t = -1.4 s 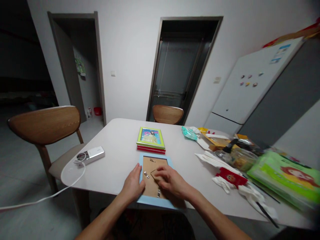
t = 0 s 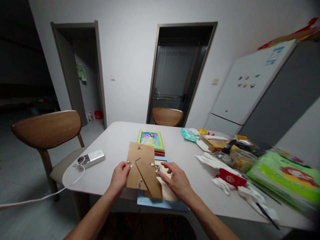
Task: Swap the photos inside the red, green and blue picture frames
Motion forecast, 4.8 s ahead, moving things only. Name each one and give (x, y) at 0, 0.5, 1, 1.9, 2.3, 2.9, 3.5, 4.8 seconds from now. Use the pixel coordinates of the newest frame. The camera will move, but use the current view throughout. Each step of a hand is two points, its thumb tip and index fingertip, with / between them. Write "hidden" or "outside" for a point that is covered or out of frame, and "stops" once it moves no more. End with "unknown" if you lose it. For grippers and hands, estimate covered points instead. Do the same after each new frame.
light blue picture frame: (161, 187) (163, 182) (163, 178) (167, 186) stops
brown backing board with stand: (142, 168) (122, 176) stops
pink portrait photo with cream backing sheet: (166, 183) (166, 183) (162, 174) (144, 179) (143, 173) (172, 181) (166, 180) (164, 180)
left hand: (130, 164)/(130, 169) (112, 173)/(110, 167) (177, 195)/(176, 175) (135, 197)/(135, 182) (140, 193)/(147, 175) (150, 187)/(146, 170) (156, 213)/(163, 204) (153, 215)/(162, 205)
right hand: (161, 173)/(160, 164) (177, 179)/(177, 170) (174, 170)/(178, 158) (179, 178)/(179, 171) (151, 172)/(149, 163) (180, 173)/(174, 165) (175, 170)/(172, 166) (173, 172)/(170, 172)

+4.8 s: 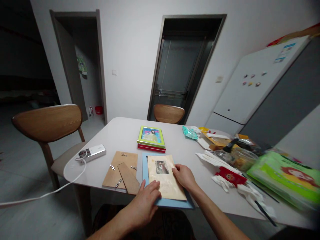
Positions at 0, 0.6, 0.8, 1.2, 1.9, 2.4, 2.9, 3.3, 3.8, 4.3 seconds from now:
light blue picture frame: (165, 180) (165, 180) (165, 180) (165, 180) (161, 177) (161, 177) (161, 177) (159, 175) stops
brown backing board with stand: (122, 170) (122, 170) (122, 170) (122, 170) (122, 170) (122, 170) (144, 171) (158, 174) stops
left hand: (153, 209)/(162, 200) (152, 209)/(161, 200) (152, 210)/(160, 200) (152, 207)/(162, 194) (152, 207)/(161, 196) (111, 191)/(115, 176) (140, 195)/(140, 180) (157, 198)/(156, 191) (149, 201)/(152, 192) (148, 200)/(151, 192)
right hand: (173, 168)/(170, 169) (171, 168)/(169, 169) (171, 167)/(169, 169) (169, 166)/(169, 172) (167, 169)/(171, 159) (122, 192)/(128, 177) (160, 185)/(152, 174) (172, 187)/(165, 178) (170, 171)/(166, 170) (170, 173)/(166, 174)

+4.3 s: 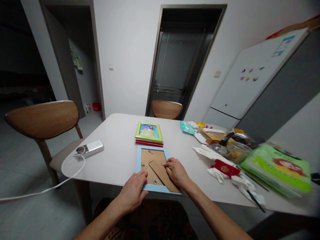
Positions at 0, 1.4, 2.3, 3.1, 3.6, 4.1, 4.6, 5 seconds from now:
light blue picture frame: (155, 169) (155, 169) (155, 170) (155, 173) (156, 168) (156, 130) (151, 129) (150, 133)
pink portrait photo with cream backing sheet: hidden hidden hidden hidden hidden (157, 129) (151, 127) (150, 132)
green picture frame with photo: (149, 131) (149, 131) (149, 131) (149, 131) (149, 131) (149, 131) (149, 131) (149, 140)
left hand: (146, 193)/(149, 185) (145, 195)/(148, 187) (145, 195)/(149, 183) (148, 202)/(148, 184) (150, 193)/(154, 180) (146, 128)/(140, 124) (143, 131)/(139, 129) (139, 137)/(138, 136)
right hand: (167, 167)/(163, 168) (159, 184)/(154, 186) (144, 168)/(144, 173) (152, 152)/(154, 154) (172, 149)/(170, 149) (166, 133)/(165, 129) (159, 130)/(157, 127) (160, 137)/(158, 136)

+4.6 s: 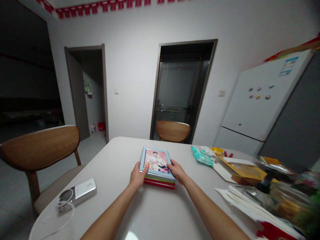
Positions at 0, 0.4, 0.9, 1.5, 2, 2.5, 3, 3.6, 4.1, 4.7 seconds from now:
light blue picture frame: (157, 163) (156, 171) (155, 183) (154, 190) (154, 179) (153, 188) (155, 201) (155, 201) (155, 201) (152, 173)
pink portrait photo with cream backing sheet: (157, 161) (156, 169) (155, 182) (154, 188) (154, 178) (153, 187) (154, 201) (154, 201) (154, 201) (152, 172)
green picture frame with photo: (158, 178) (155, 184) (154, 205) (152, 217) (153, 204) (152, 217) (142, 220) stops
red picture frame: (159, 185) (157, 194) (155, 212) (154, 225) (154, 209) (154, 223) (148, 206) stops
left hand: (147, 167)/(141, 162) (142, 177)/(140, 174) (138, 192)/(137, 187) (143, 228)/(135, 194) (140, 207)/(132, 179) (138, 221)/(131, 189) (141, 183)/(127, 151) (136, 160)/(146, 185) (141, 166)/(146, 181) (144, 188)/(134, 173)
right hand: (167, 165)/(164, 160) (169, 179)/(166, 174) (171, 193)/(167, 189) (174, 205)/(169, 191) (171, 193)/(169, 182) (173, 204)/(171, 190) (172, 184)/(183, 153) (178, 170)/(174, 195) (176, 170)/(176, 193) (168, 184)/(168, 182)

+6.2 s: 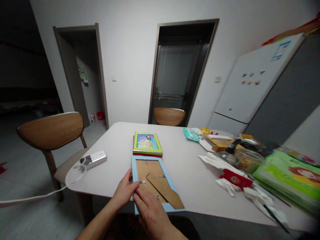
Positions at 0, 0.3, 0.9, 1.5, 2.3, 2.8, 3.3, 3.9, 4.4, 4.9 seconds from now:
light blue picture frame: (154, 182) (152, 181) (152, 182) (151, 183) (150, 182) (151, 183) (151, 185) (149, 187) (153, 193) (158, 186)
brown backing board with stand: (154, 181) (151, 179) (151, 181) (150, 181) (148, 179) (149, 180) (151, 184) (147, 184) (138, 175) (116, 181)
left hand: (139, 181)/(136, 166) (135, 182)/(133, 167) (137, 187)/(133, 168) (136, 186)/(134, 170) (135, 186)/(134, 169) (135, 187)/(133, 170) (135, 188)/(134, 170) (136, 188)/(133, 170) (127, 171)/(129, 171) (106, 181)/(106, 179)
right hand: (143, 208)/(132, 193) (137, 207)/(132, 194) (163, 174)/(161, 174) (137, 180)/(138, 181) (152, 203)/(148, 200) (149, 200)/(147, 200) (146, 163)/(145, 164) (153, 188)/(150, 179) (144, 174)/(143, 168) (171, 179)/(171, 168)

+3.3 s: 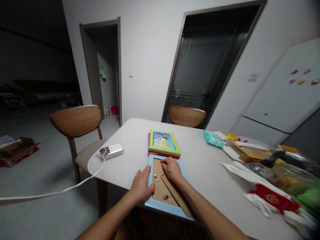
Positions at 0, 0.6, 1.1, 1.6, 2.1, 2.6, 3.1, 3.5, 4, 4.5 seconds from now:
light blue picture frame: (169, 185) (167, 186) (173, 193) (175, 187) (187, 185) (187, 184) (186, 190) (184, 191) stops
brown backing board with stand: (167, 183) (166, 183) (158, 173) (135, 174) (139, 173) (136, 173) stops
pink portrait photo with cream backing sheet: hidden hidden (175, 190) (175, 190) (189, 183) (179, 170) (161, 183) (163, 183) (160, 162) (190, 188)
left hand: (152, 185)/(150, 166) (153, 185)/(150, 167) (146, 166)/(147, 167) (125, 173)/(124, 171) (133, 173)/(132, 161) (176, 184)/(180, 167) (145, 191)/(143, 179) (156, 208)/(164, 186) (153, 170)/(156, 160) (169, 200)/(167, 179)
right hand: (163, 162)/(161, 162) (171, 188)/(168, 179) (163, 173)/(162, 166) (190, 183)/(190, 171) (202, 175)/(202, 164) (197, 176)/(197, 167) (200, 183)/(200, 174) (184, 181)/(181, 175) (173, 170)/(172, 166) (196, 178)/(192, 169)

